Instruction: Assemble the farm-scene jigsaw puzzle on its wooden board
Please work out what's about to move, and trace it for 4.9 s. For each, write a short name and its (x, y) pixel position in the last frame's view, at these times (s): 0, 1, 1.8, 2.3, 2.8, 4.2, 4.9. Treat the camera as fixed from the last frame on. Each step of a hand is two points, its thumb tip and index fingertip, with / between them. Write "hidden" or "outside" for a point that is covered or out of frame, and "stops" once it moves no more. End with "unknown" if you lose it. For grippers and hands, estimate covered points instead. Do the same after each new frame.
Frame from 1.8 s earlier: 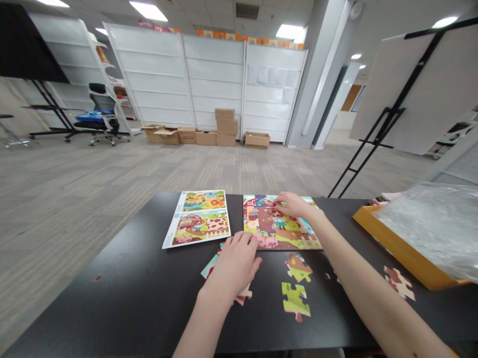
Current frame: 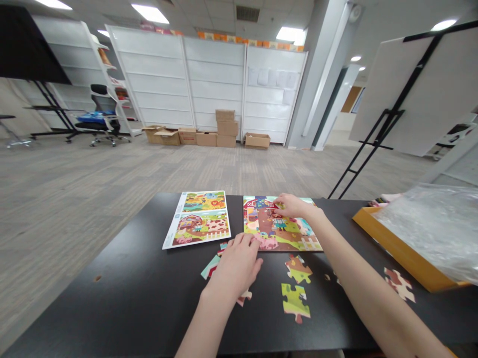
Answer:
left hand: (260, 259)/(262, 246) (259, 259)/(261, 246) (259, 259)/(261, 246) (259, 259)/(261, 247) (259, 260)/(261, 246) (247, 248)/(252, 248) (258, 258)/(262, 253)
right hand: (274, 211)/(274, 208) (277, 208)/(274, 206) (278, 210)/(275, 207) (276, 211)/(273, 208) (280, 208)/(274, 205) (286, 210)/(281, 209) (300, 254)/(293, 253)

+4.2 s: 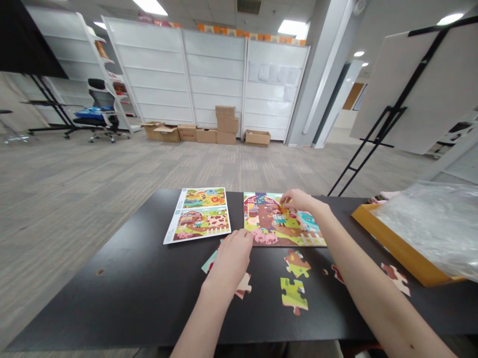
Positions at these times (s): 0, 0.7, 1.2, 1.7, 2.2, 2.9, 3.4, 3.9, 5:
brown and green puzzle piece: (297, 264) (297, 264) (301, 266) (306, 252) (258, 226) (272, 215) (266, 214) stops
left hand: (247, 244)/(252, 244) (258, 253)/(262, 248) (260, 262)/(262, 255) (250, 255)/(254, 248) (253, 231)/(254, 228) (245, 236)/(249, 227) (247, 246)/(249, 241) stops
right hand: (286, 206)/(281, 206) (299, 250)/(292, 248) (314, 278)/(300, 262) (318, 264)/(310, 251) (265, 237)/(260, 221) (276, 215)/(280, 211) (271, 219)/(274, 217) (272, 221)/(271, 220) (272, 224)/(269, 222)

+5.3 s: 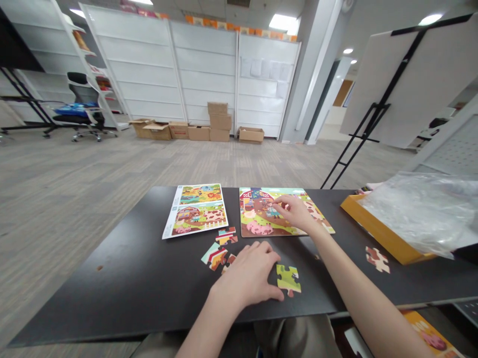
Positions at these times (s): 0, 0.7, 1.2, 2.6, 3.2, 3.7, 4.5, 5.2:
green grass puzzle piece: (288, 278) (288, 268) (266, 240) (265, 238) (300, 193) (297, 197) (294, 197) (291, 197)
left hand: (285, 301)/(282, 264) (287, 282)/(281, 261) (258, 248)/(263, 230) (259, 247)/(262, 230) (254, 240)/(256, 226) (254, 240)/(256, 227) (251, 241)/(253, 229) (253, 241)/(255, 232)
right hand: (274, 204)/(273, 207) (276, 204)/(275, 208) (273, 233)/(267, 232) (269, 237)/(267, 233) (301, 191)/(302, 190) (299, 193)/(298, 193) (298, 201)/(294, 200) (293, 202)/(289, 198)

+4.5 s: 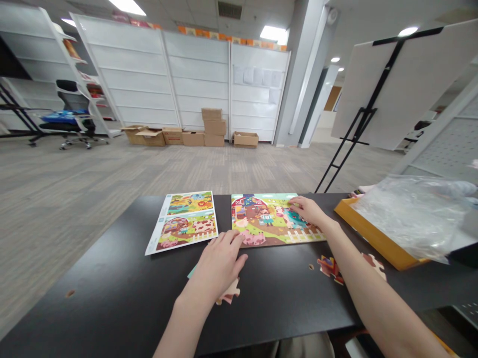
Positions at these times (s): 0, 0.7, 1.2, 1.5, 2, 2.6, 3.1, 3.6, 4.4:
red and blue puzzle piece: (330, 268) (330, 268) (330, 268) (330, 268) (330, 268) (328, 268) (321, 267) (277, 214) (250, 208)
right hand: (291, 207)/(287, 205) (286, 207)/(282, 203) (286, 205)/(282, 204) (286, 205)/(282, 205) (297, 200)/(292, 199) (339, 282)/(332, 268) (332, 276)/(331, 267) (280, 215)/(284, 212) (258, 209)/(257, 208)

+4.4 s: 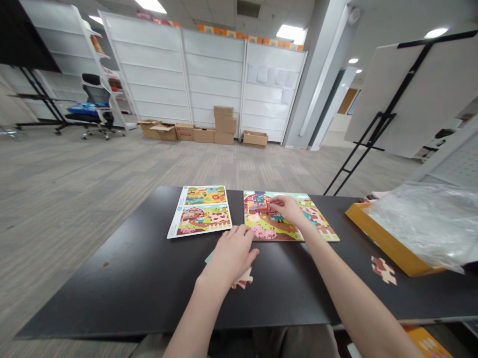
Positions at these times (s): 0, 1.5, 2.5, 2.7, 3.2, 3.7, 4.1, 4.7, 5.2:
cream and brown cow puzzle piece: (243, 278) (243, 278) (244, 269) (253, 259) (259, 247) (264, 240) (265, 244) (306, 212) (306, 217)
left hand: (256, 249)/(256, 239) (244, 241)/(247, 237) (243, 271)/(239, 263) (251, 259)/(248, 256) (257, 241)/(256, 236) (255, 234)/(257, 234) (265, 239)/(264, 239) (259, 238)/(260, 235) (258, 242)/(262, 240)
right hand: (269, 205)/(268, 204) (267, 211)/(262, 211) (268, 202)/(266, 201) (274, 198)/(270, 199) (261, 261)/(257, 265) (268, 251)/(264, 258) (272, 253)/(268, 257) (313, 210)/(310, 207) (312, 220)/(311, 216)

